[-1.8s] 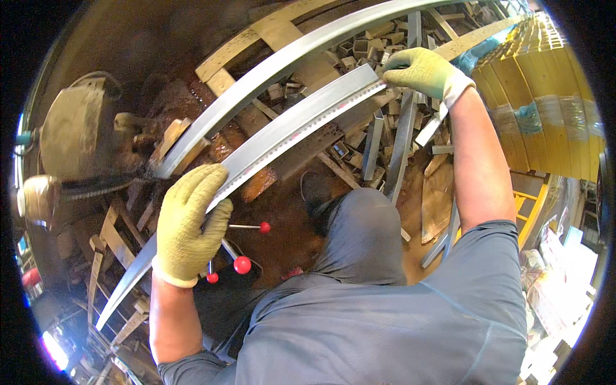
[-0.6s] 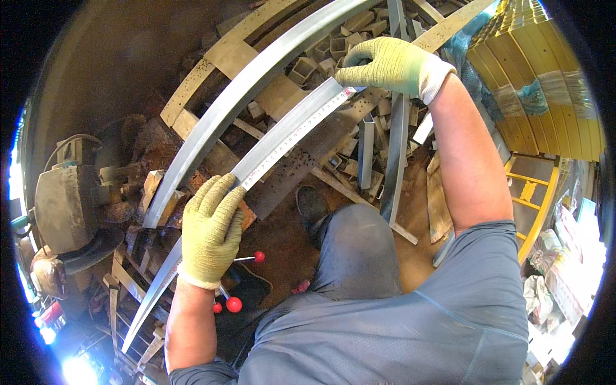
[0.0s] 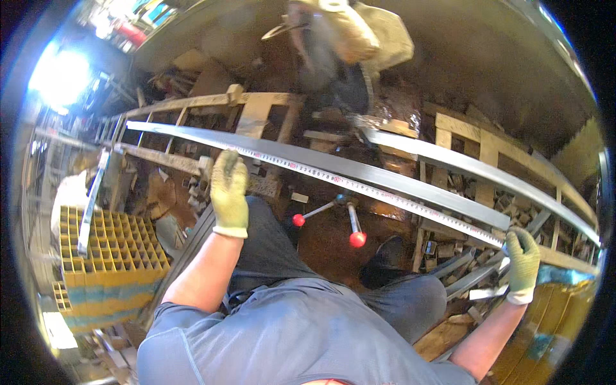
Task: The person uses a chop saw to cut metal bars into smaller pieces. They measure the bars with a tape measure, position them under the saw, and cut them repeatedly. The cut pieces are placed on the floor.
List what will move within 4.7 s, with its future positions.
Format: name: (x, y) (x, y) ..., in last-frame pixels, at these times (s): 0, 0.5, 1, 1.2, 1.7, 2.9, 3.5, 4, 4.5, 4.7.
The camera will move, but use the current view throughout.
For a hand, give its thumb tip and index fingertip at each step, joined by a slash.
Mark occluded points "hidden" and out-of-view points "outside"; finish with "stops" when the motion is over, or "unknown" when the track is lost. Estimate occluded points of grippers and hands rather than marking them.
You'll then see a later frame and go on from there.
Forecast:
tape measure: (371, 191) (240, 213) (222, 253) (209, 244) (229, 277) (228, 200) hidden hidden hidden hidden
gray square metal tube: (313, 159) (313, 159) (313, 159) (313, 159) (313, 159) (313, 159) (313, 159) (277, 132) (296, 136) (297, 130)
left hand: (244, 166)/(237, 153) (198, 146)/(204, 142) (171, 181)/(174, 176) (214, 227)/(219, 219) (192, 238)/(202, 223) (227, 200)/(229, 199) (229, 199)/(236, 197) (231, 141)/(242, 141) (269, 142)/(281, 141) (277, 137)/(287, 146)
right hand: (511, 236)/(510, 233) (453, 270)/(453, 263) (408, 293)/(414, 284) (375, 292)/(386, 282) (379, 298)/(384, 289) (308, 276)/(304, 260) (299, 266)/(297, 250) (270, 277)/(273, 262) (301, 239)/(303, 223) (316, 231)/(315, 215)

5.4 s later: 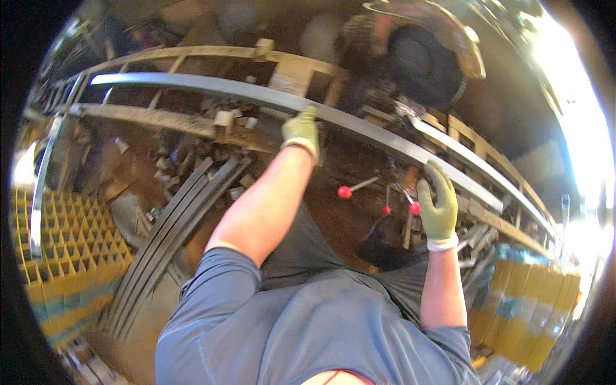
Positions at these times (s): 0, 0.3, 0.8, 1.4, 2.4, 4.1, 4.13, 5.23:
gray square metal tube: (313, 110) (329, 124) (300, 86) (367, 262) (179, 312) (172, 229) (175, 228) hidden
left hand: (316, 104)/(315, 114) (304, 112)/(307, 114) (342, 122)/(336, 107) (98, 290)/(95, 229) (147, 311)/(154, 297) (176, 217)/(180, 205) (181, 205)/(185, 195) (298, 174)/(301, 156)
right hand: (425, 185)/(431, 168) (456, 193)/(479, 172) (481, 217)/(497, 199) (471, 224)/(503, 201) (369, 196)/(367, 167) (388, 223)/(393, 205) (397, 218)/(402, 200) (468, 152)/(460, 157)

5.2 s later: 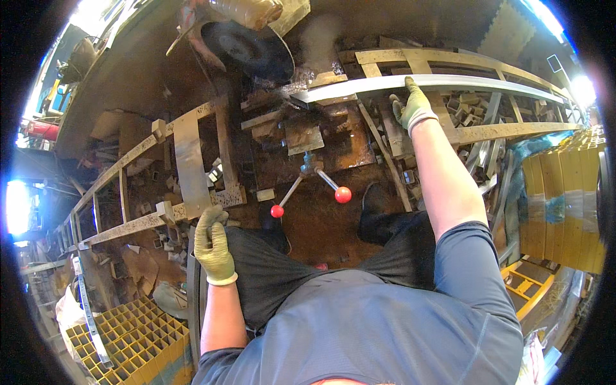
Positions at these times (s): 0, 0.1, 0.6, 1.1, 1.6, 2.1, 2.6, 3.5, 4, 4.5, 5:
gray square metal tube: (452, 81) (454, 81) (468, 85) (522, 162) (527, 198) (523, 239) (493, 271) (479, 279) (495, 241) (493, 228) (498, 225)
left hand: (218, 225)/(212, 211) (220, 222)/(214, 208) (234, 219)/(222, 198) (369, 234)/(382, 179) (379, 299)/(386, 251) (470, 331)/(473, 300) (351, 236)/(359, 220) (334, 209)/(336, 192) (344, 212)/(348, 196) (249, 206)/(250, 191) (267, 210)/(267, 196)
right hand: (404, 75)/(402, 85) (402, 74)/(401, 81) (430, 81)/(423, 84) (460, 167)/(443, 164) (496, 193)/(478, 181) (523, 215)/(516, 217) (463, 292)/(460, 292) (386, 348)/(391, 346) (395, 320)/(398, 322) (430, 284)/(436, 284) (440, 278)/(444, 276)

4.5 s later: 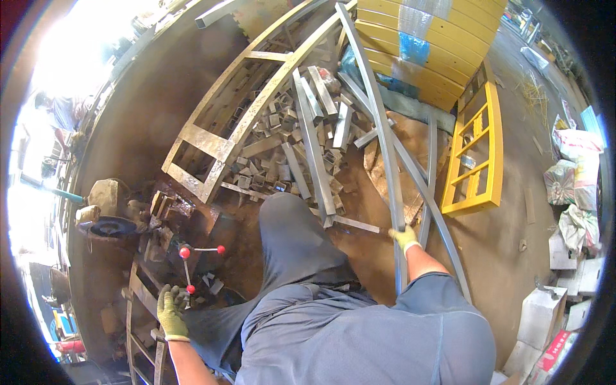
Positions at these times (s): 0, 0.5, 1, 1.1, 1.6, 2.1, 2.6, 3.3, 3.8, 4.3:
gray square metal tube: (384, 135) (389, 127) (389, 172) (392, 177) (399, 180) (386, 145) stops
long gray square metal tube: (219, 13) (219, 13) (219, 13) (219, 13) (219, 13) (219, 13) (219, 13) (203, 12) (212, 16) (192, 81)
left hand: (165, 293)/(166, 286) (174, 289)/(175, 282) (174, 280)/(175, 272) (172, 279)/(173, 271) (154, 286)/(156, 278) (166, 291)/(165, 283) (180, 286)/(178, 277) (188, 283)/(186, 273) (179, 277)/(180, 270) (162, 245)/(156, 225)
right hand: (389, 231)/(400, 224) (392, 217)/(397, 212) (409, 266)/(415, 258) (411, 268)/(417, 259) (434, 244)/(439, 242) (400, 243)/(405, 240) (364, 193)/(366, 192) outside/(247, 9) (251, 5)/(248, 9) (219, 143)/(219, 144)

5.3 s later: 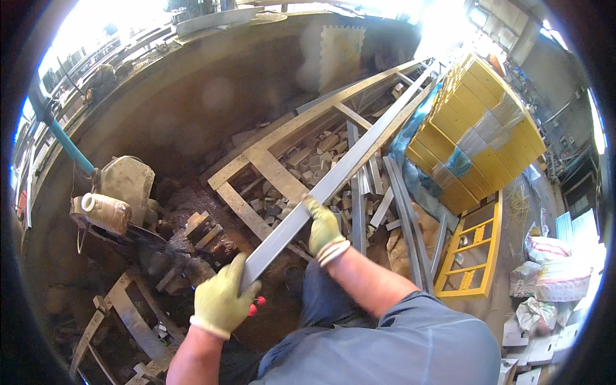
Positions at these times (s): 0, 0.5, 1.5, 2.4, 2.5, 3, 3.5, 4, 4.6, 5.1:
long gray square metal tube: (356, 156) (333, 169) (317, 150) (292, 159) (287, 160) (274, 173) (260, 181) (263, 179) (260, 182) (259, 185)
left hand: (257, 289)/(241, 257) (264, 265)/(254, 242) (214, 270)/(204, 239) (257, 294)/(249, 271) (247, 303)/(236, 280) (228, 281)/(217, 263) (225, 244)/(218, 224) stops
right hand: (306, 194)/(295, 198) (325, 200)/(318, 167) (288, 201)/(274, 179) (293, 169)/(282, 154) (290, 169)/(280, 154) (277, 186)/(264, 171) (281, 180)/(269, 167) (282, 179)/(271, 167) (279, 181)/(268, 169) (249, 203)/(234, 187)

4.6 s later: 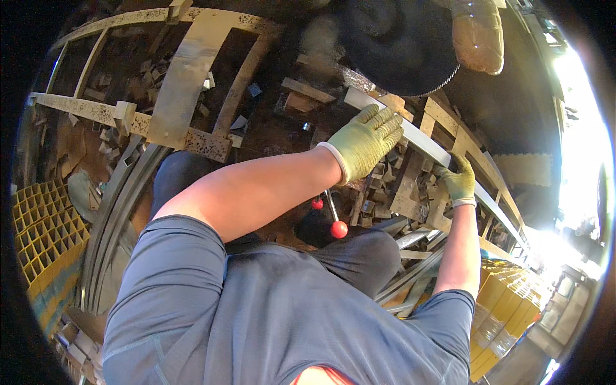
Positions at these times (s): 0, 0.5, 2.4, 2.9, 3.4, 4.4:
long gray square metal tube: (447, 160) (454, 169) (449, 162) (452, 164) (446, 161) (469, 180)
chop saw head with circular blade: (419, 40) (419, 40) hidden (433, 75) (425, 48) (399, 45)
right hand: (440, 168)/(448, 152) (421, 151)/(432, 129) unknown

